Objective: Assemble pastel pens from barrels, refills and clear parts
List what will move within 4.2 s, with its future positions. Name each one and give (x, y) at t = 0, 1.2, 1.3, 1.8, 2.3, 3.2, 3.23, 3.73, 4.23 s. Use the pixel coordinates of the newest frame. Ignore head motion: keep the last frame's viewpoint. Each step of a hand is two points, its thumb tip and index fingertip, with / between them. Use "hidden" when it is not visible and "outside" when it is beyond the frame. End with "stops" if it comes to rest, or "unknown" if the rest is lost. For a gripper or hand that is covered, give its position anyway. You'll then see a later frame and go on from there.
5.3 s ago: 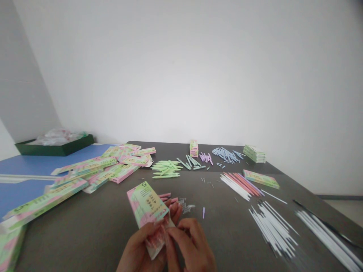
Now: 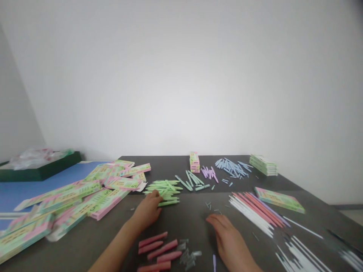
light green pen: hidden (171, 202) (168, 203) (147, 191) (140, 198) (158, 190) (160, 190) (155, 222) (145, 208)
light green pen: hidden hidden hidden hidden hidden hidden hidden (160, 222) (148, 203)
right hand: (221, 234)/(204, 221) (170, 186)/(171, 171) (168, 187)/(169, 171) (182, 190)/(179, 180) (177, 203)/(176, 200) (179, 189)/(177, 191) (179, 187)/(177, 190) (167, 179)/(168, 186) (155, 195)/(154, 192)

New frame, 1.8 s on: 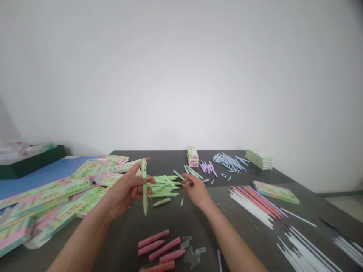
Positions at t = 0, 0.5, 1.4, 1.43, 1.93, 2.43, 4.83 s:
light green pen: (145, 188) (136, 196) (157, 186) (159, 187) (156, 221) (144, 206) (43, 270)
light green pen: hidden hidden hidden hidden (162, 221) (149, 202) hidden
left hand: (152, 180)/(151, 161) (152, 178)/(152, 167) (169, 186)/(166, 187) (171, 187)/(168, 187) (167, 175)/(168, 202) (148, 168)/(147, 188) (133, 204)/(133, 199)
right hand: (183, 185)/(179, 175) (177, 198)/(176, 196) (181, 185)/(179, 187) (180, 183)/(178, 186) (171, 175)/(172, 183) (159, 193)/(156, 189) (225, 208)/(213, 199)

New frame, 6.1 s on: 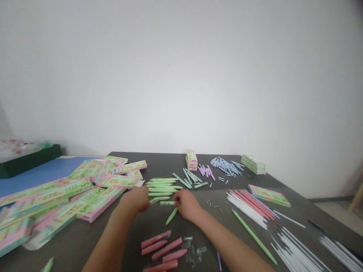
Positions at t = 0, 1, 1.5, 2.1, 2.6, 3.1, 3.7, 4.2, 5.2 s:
light green pen: hidden hidden (159, 195) (156, 198) (148, 196) (158, 216) (166, 218) (170, 215) (153, 217)
light green pen: hidden hidden hidden (158, 191) (173, 183) (189, 203) (199, 215) (202, 215) (187, 231)
green upper pen barrel: (154, 201) (147, 227) stops
green upper pen barrel: (167, 202) (163, 214) (158, 217) stops
right hand: (176, 205)/(174, 204) (184, 216)/(175, 210) (175, 195)/(172, 192) (168, 193)/(168, 188) (175, 191)/(173, 180) (191, 186)/(185, 198) (196, 179)/(205, 209) (200, 176)/(204, 203) (186, 185)/(175, 211)

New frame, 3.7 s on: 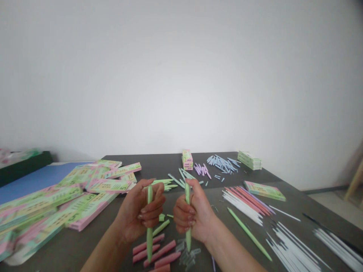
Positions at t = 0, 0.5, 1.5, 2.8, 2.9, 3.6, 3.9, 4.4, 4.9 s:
light green pen: (150, 224) (154, 221) (138, 223) (44, 224) (52, 220) (237, 231) (239, 232) (242, 233) (242, 233)
light green pen: (188, 217) (190, 217) (173, 237) outside outside hidden hidden hidden hidden
left hand: (156, 180)/(157, 195) (161, 181)/(162, 190) (172, 208)/(163, 211) (55, 173)/(49, 157) (62, 172)/(56, 158) (150, 176)/(150, 174) (122, 173)/(123, 172) (132, 198)/(130, 201) (133, 200)/(132, 202)
right hand: (186, 179)/(194, 211) (190, 177)/(192, 205) (174, 188)/(160, 216) outside outside (247, 246)/(239, 244) (227, 229)/(220, 219) (156, 194)/(157, 188) (157, 193)/(158, 187)

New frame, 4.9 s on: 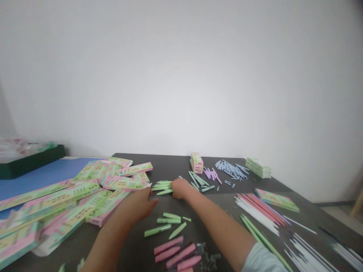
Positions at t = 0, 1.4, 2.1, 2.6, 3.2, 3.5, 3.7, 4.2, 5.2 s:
light green pen: hidden (218, 240) (212, 238) (215, 239) (222, 243) (213, 220) (213, 215) hidden hidden
light green pens: (166, 191) (238, 214) (243, 229) (251, 236) (249, 242) (224, 224) (216, 215) hidden hidden
left hand: (155, 199)/(153, 201) (232, 216)/(230, 231) (211, 194)/(217, 219) (213, 197)/(217, 218) (217, 205)/(222, 211) (219, 212)/(223, 207) (216, 212)/(226, 208) (218, 209)/(220, 207) (132, 173)/(133, 167)
right hand: (171, 193)/(171, 188) (229, 207)/(218, 207) (236, 202)/(223, 189) (240, 201)/(224, 195) (238, 203)/(225, 195) (220, 234)/(214, 200) (221, 247)/(216, 198) (252, 235)/(237, 209) (161, 191)/(161, 186)

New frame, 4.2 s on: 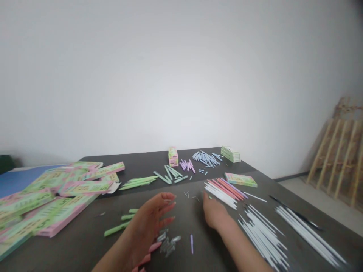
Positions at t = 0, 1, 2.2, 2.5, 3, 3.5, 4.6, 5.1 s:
light green pen: hidden hidden (176, 195) (169, 186) (130, 220) (141, 227) (162, 224) (165, 207)
light green pen: hidden hidden (171, 189) (173, 200) (178, 221) (185, 223) (177, 224) (172, 207)
left hand: (168, 199)/(172, 197) (73, 178)/(75, 172) (164, 205)/(161, 212) (155, 190)/(155, 188) (135, 176)/(130, 191) (149, 183)/(152, 193) (166, 192)/(171, 192) (167, 204)/(169, 191)
right hand: (211, 215)/(202, 195) (131, 191)/(132, 185) (172, 190)/(168, 188) (179, 189)/(175, 184) (175, 191)/(167, 206) (184, 183)/(189, 218) (172, 194)/(163, 193) (166, 212)/(157, 199)

